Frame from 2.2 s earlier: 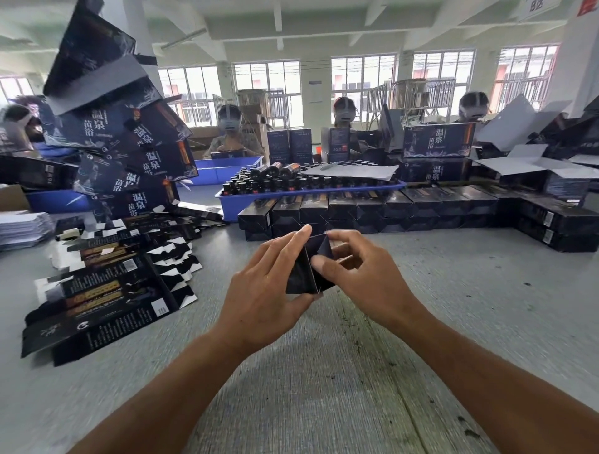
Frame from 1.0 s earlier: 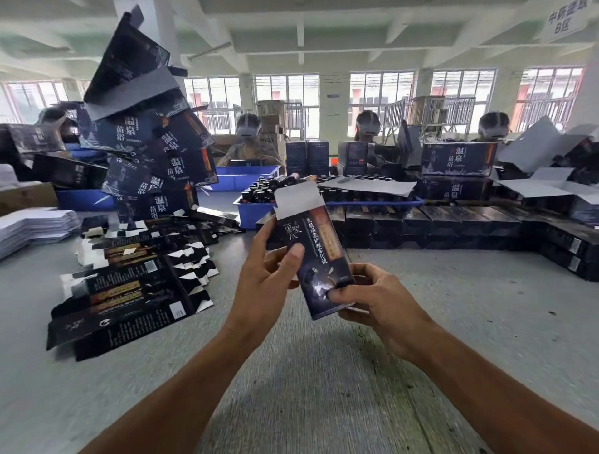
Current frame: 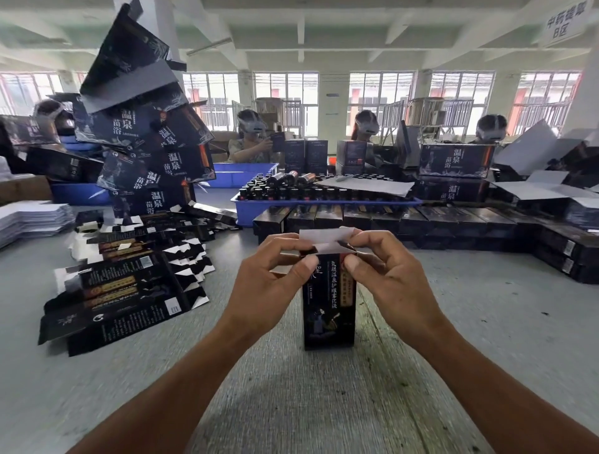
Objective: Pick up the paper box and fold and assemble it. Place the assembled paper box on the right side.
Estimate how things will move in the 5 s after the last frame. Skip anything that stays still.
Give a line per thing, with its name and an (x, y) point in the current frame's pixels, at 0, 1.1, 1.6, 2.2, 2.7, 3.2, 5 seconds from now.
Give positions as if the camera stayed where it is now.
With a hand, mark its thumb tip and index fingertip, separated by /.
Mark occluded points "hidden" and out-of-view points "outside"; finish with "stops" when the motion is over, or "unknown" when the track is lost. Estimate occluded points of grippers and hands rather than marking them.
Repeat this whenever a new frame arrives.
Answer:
black printed paper box: (328, 298) (331, 302) (335, 303) (334, 306) (330, 302) (331, 274) (522, 256)
left hand: (315, 258)/(316, 245) (311, 262)/(318, 245) (326, 267)/(314, 228) (308, 257)/(318, 234) (307, 260)/(315, 246) (286, 244)/(285, 245) (330, 305)/(318, 282)
right hand: (346, 260)/(345, 243) (351, 255)/(346, 247) (357, 246)/(349, 244) (353, 254)/(343, 242) (351, 256)/(341, 239) (301, 310)/(323, 253) (500, 259)/(520, 243)

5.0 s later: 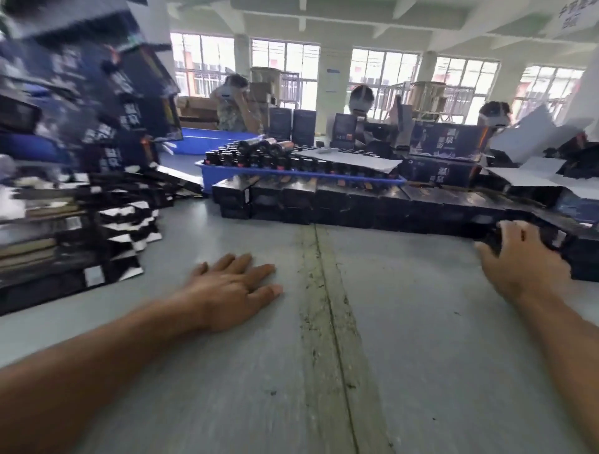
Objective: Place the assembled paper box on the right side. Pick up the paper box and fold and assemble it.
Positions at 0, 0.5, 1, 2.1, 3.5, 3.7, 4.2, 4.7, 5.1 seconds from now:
black printed paper box: (505, 242) hidden hidden hidden hidden (519, 250) stops
black printed paper box: (42, 262) (42, 262) (42, 262) hidden (187, 221) (187, 224) (226, 241) (247, 270) (234, 253)

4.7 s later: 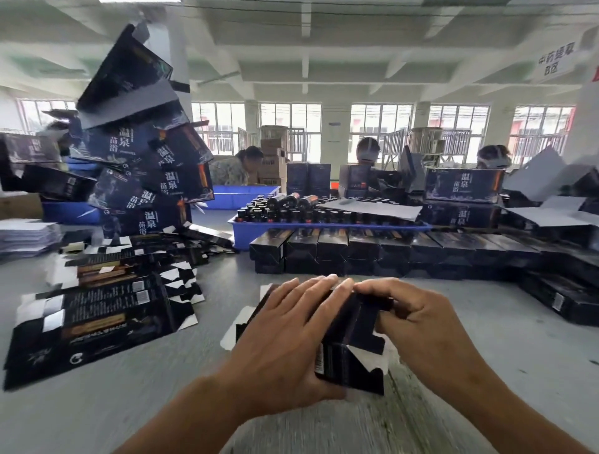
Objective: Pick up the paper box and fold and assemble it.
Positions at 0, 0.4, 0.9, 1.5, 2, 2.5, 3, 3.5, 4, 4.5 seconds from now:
black printed paper box: (314, 335) (300, 318) (315, 308) (326, 304) (325, 302) (324, 305) (321, 304) (323, 303) (329, 312) (334, 312)
left hand: (360, 394)/(348, 277) (353, 380)/(328, 260) (356, 359)/(345, 269) (350, 347)/(347, 278) (339, 339)/(339, 287) (337, 343)/(329, 290) (335, 340)/(337, 290) (339, 337)/(339, 288) (345, 341)/(324, 270) (359, 344)/(328, 274)
right hand: (368, 312)/(348, 289) (339, 327)/(339, 306) (357, 301)/(375, 291) (364, 297)/(360, 270) (370, 297)/(362, 273) (365, 301)/(348, 282) (354, 315)/(349, 276) (350, 316)/(358, 290) (347, 312)/(350, 299) (353, 310)/(352, 297)

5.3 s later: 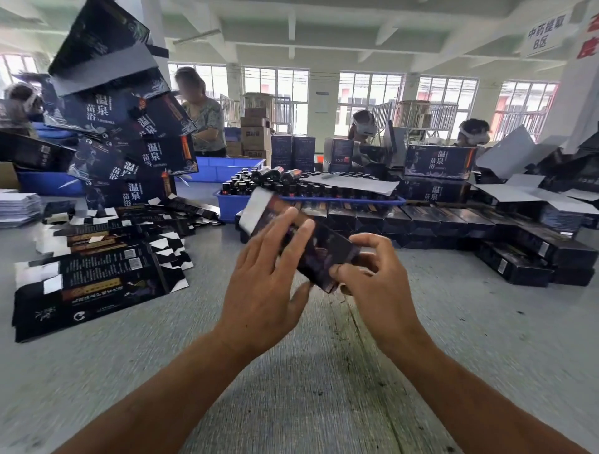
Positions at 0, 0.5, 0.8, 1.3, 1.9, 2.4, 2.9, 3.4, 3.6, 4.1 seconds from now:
black printed paper box: (301, 241) (289, 251) (309, 284) (311, 292) (309, 298) (308, 300) (309, 300) (309, 296) (308, 291) (303, 265)
left hand: (310, 282)/(300, 221) (265, 233)/(251, 207) (296, 258)/(303, 226) (295, 248)/(303, 246) (293, 249)/(300, 251) (281, 227)/(303, 243) (295, 244)/(294, 223) (297, 255)/(300, 240) (299, 259)/(299, 232) (282, 255)/(273, 230)
right hand: (332, 267)/(346, 240) (312, 300)/(328, 288) (337, 250)/(339, 218) (339, 254)/(330, 238) (334, 256)/(339, 235) (342, 240)/(333, 240) (340, 246)/(331, 236) (335, 249)/(330, 243) (335, 248)/(330, 231) (299, 302)/(316, 262)

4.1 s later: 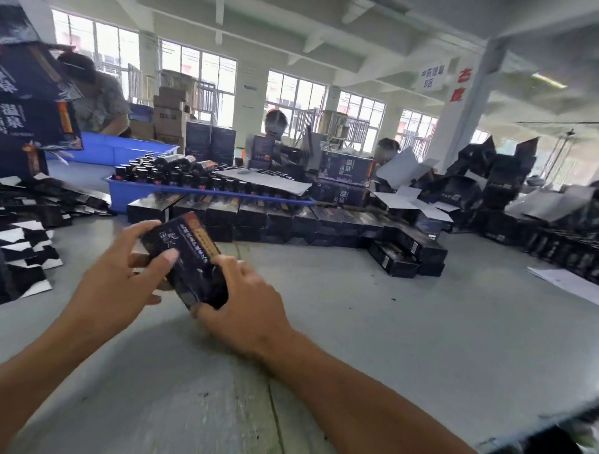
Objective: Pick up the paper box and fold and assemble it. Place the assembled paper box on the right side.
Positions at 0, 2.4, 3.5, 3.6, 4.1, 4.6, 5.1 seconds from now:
black printed paper box: (189, 260) hidden (397, 242) stops
black printed paper box: hidden outside (141, 310) (152, 315) (183, 308) (190, 280) (179, 292)
left hand: (174, 250)/(161, 222) outside (206, 308)/(181, 259) (210, 310)/(190, 263) (228, 326)/(211, 255) (204, 300)/(203, 291) (228, 333)/(209, 241)
right hand: (193, 301)/(215, 258) (286, 292)/(293, 287) (254, 279)/(250, 289) (245, 280)/(243, 285) (244, 273)/(240, 269) (241, 268)/(233, 279) (245, 260)/(232, 263)

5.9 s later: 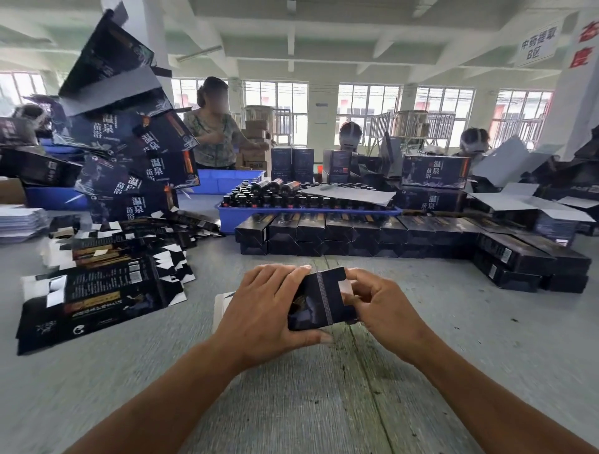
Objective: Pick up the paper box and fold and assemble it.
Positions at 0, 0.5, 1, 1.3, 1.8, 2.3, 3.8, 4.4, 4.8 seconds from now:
black printed paper box: (292, 301) (295, 297) (302, 294) (298, 289) (290, 287) (299, 289) (307, 292) (320, 272) (312, 295)
left hand: (332, 340)/(308, 266) (328, 328)/(328, 273) (320, 333)/(321, 284) (317, 327)/(316, 279) (304, 324)/(309, 282) (311, 324)/(317, 284) (328, 325)/(314, 263) (282, 260)/(269, 229) (304, 273)/(296, 236)
right hand: (336, 294)/(328, 273) (338, 289)/(327, 266) (339, 287)/(339, 245) (339, 285)/(326, 262) (317, 318)/(319, 265) (327, 299)/(329, 273) (317, 291)/(326, 256) (336, 316)/(333, 290) (331, 283)/(339, 239)

